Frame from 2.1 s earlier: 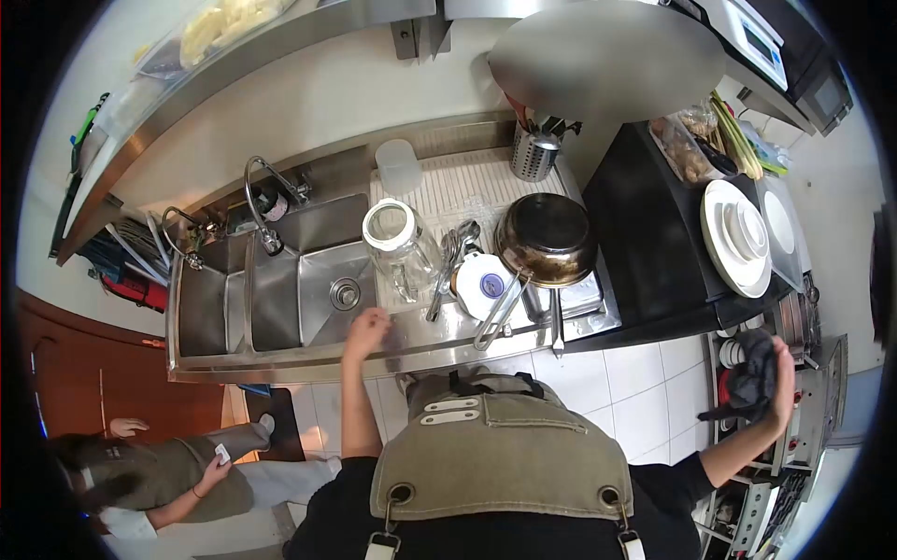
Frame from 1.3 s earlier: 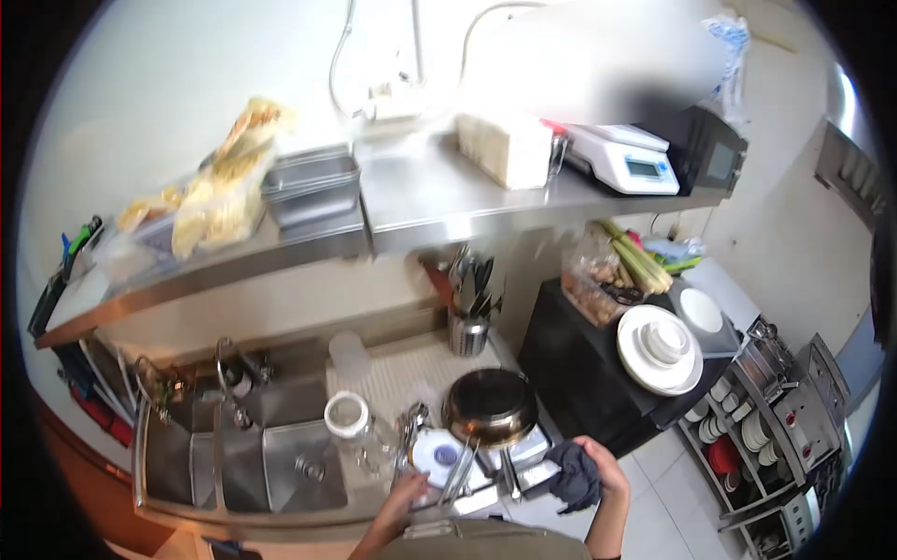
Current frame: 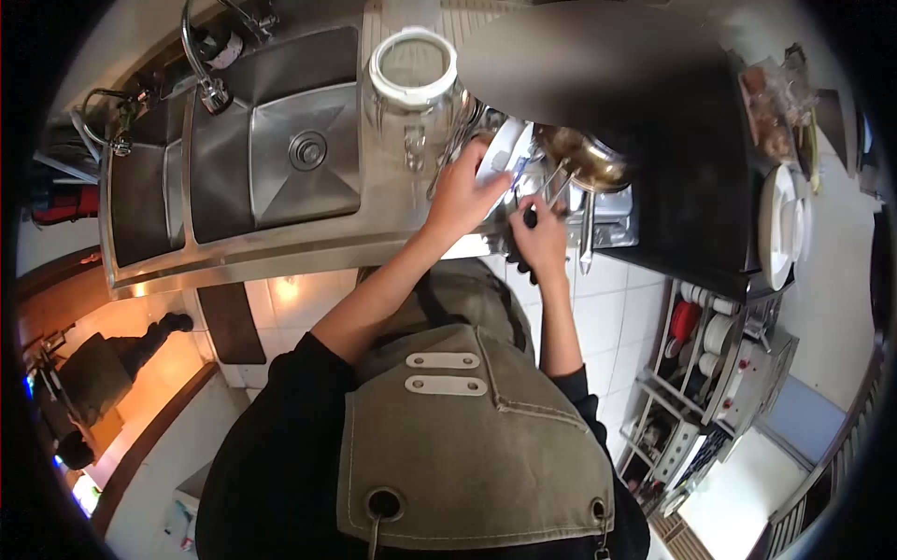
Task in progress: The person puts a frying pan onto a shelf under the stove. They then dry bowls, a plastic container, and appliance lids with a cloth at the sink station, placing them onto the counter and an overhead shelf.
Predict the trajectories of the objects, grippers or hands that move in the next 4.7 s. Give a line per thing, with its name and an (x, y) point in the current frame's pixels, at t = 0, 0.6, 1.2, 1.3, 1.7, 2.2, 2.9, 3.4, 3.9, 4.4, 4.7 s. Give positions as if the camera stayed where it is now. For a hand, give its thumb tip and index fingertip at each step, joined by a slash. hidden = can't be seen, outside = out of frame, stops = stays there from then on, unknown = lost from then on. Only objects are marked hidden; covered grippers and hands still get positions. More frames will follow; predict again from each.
dark gray cloth: (520, 249) (538, 249) (562, 95) (544, 66) (552, 48) (530, 75) (567, 18) (420, 51) outside (444, 26) (386, 45)
white appliance lid with purple cap: (507, 158) (524, 140) (499, 120) (473, 101) (485, 41) (470, 58) outside outside (398, 8) outside outside
left hand: (506, 174)/(495, 162) (492, 113)/(497, 114) (498, 144)/(481, 119) (480, 129)/(463, 107) (460, 89)/(434, 63) (446, 92)/(418, 77) (388, 38)/(355, 27) (354, 18)/(356, 23) (387, 40)/(404, 45) (358, 36)/(375, 51) (323, 13)/(338, 22)
right hand: (517, 214)/(525, 210) (559, 213)/(566, 208) (574, 86)/(583, 54) (527, 99)/(530, 62) (552, 84)/(537, 38) (556, 88)/(560, 43) (574, 44)/(591, 15) (430, 116)/(414, 64) (427, 31)/outside (445, 74)/(455, 3) (383, 121)/(344, 64)

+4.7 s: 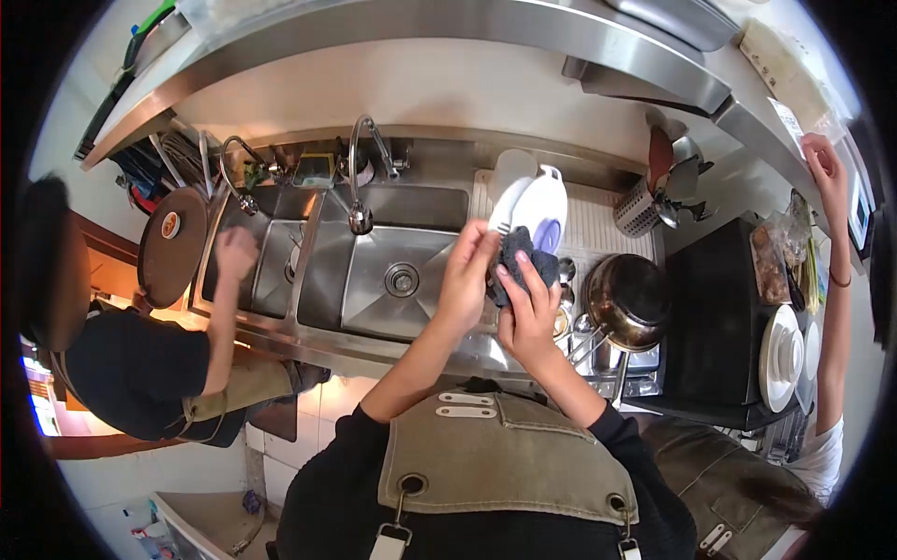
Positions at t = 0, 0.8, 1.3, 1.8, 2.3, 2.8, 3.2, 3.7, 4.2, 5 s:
dark gray cloth: (521, 260) (503, 210) (480, 292) (541, 280) (475, 244) (485, 249) (503, 276) (509, 286) (511, 250) (480, 275)
white appliance lid with purple cap: (530, 221) (476, 247) (463, 221) (471, 229) (462, 248) (471, 251) (483, 243) (496, 268) (491, 259) (488, 262)
left hand: (493, 233)/(500, 241) (470, 284)/(469, 282) (451, 273)/(444, 254) (433, 244)/(435, 228) (464, 294)/(456, 244) (474, 287)/(461, 238) (478, 267)/(463, 228) (459, 233)/(477, 257) (460, 240)/(475, 241) (451, 283)/(463, 254)
right hand: (510, 303)/(501, 269) (509, 233)/(498, 203) (506, 236)/(504, 228) (568, 261)/(569, 244) (481, 233)/(482, 222) (501, 224)/(504, 217) (525, 237)/(528, 229) (471, 318)/(457, 308) (517, 253)/(534, 228) (488, 311)/(489, 286)

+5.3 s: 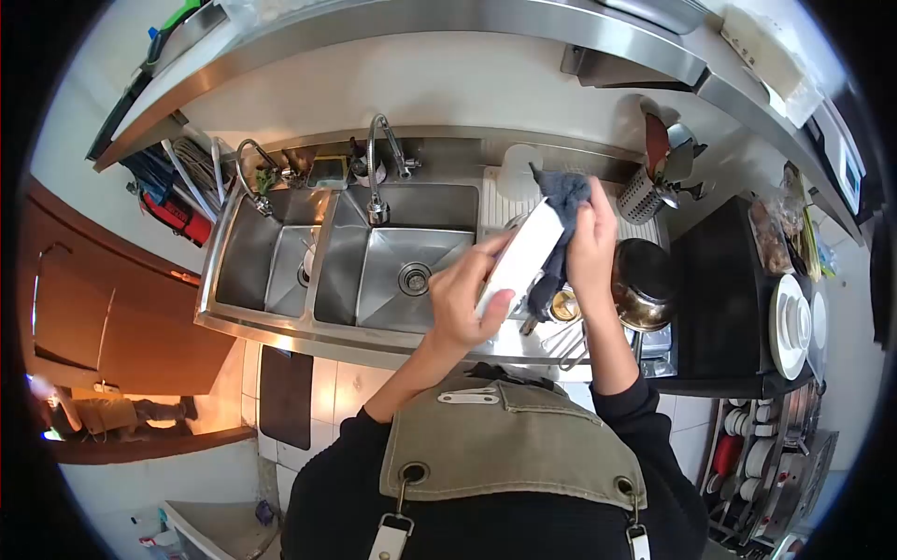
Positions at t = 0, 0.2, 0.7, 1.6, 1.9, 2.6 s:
dark gray cloth: (562, 224) (600, 218) (579, 355) (777, 195) (784, 214) (739, 449)
white appliance lid with purple cap: (520, 260) (561, 272) (652, 284) (731, 199) (849, 160) (809, 119)
white paper slip: hidden hidden hidden (778, 99) (790, 111) (827, 151)
left hand: (515, 279)/(501, 259) (545, 323)/(508, 299) (613, 367)/(598, 304) (722, 271)/(657, 216) (832, 180)/(837, 155) (797, 146)/(812, 117)
right hand: (575, 205)/(562, 191) (616, 210)/(584, 196) (632, 287)/(609, 273) (771, 157)/(771, 101) (786, 172)/(800, 113) (754, 427)/(783, 387)

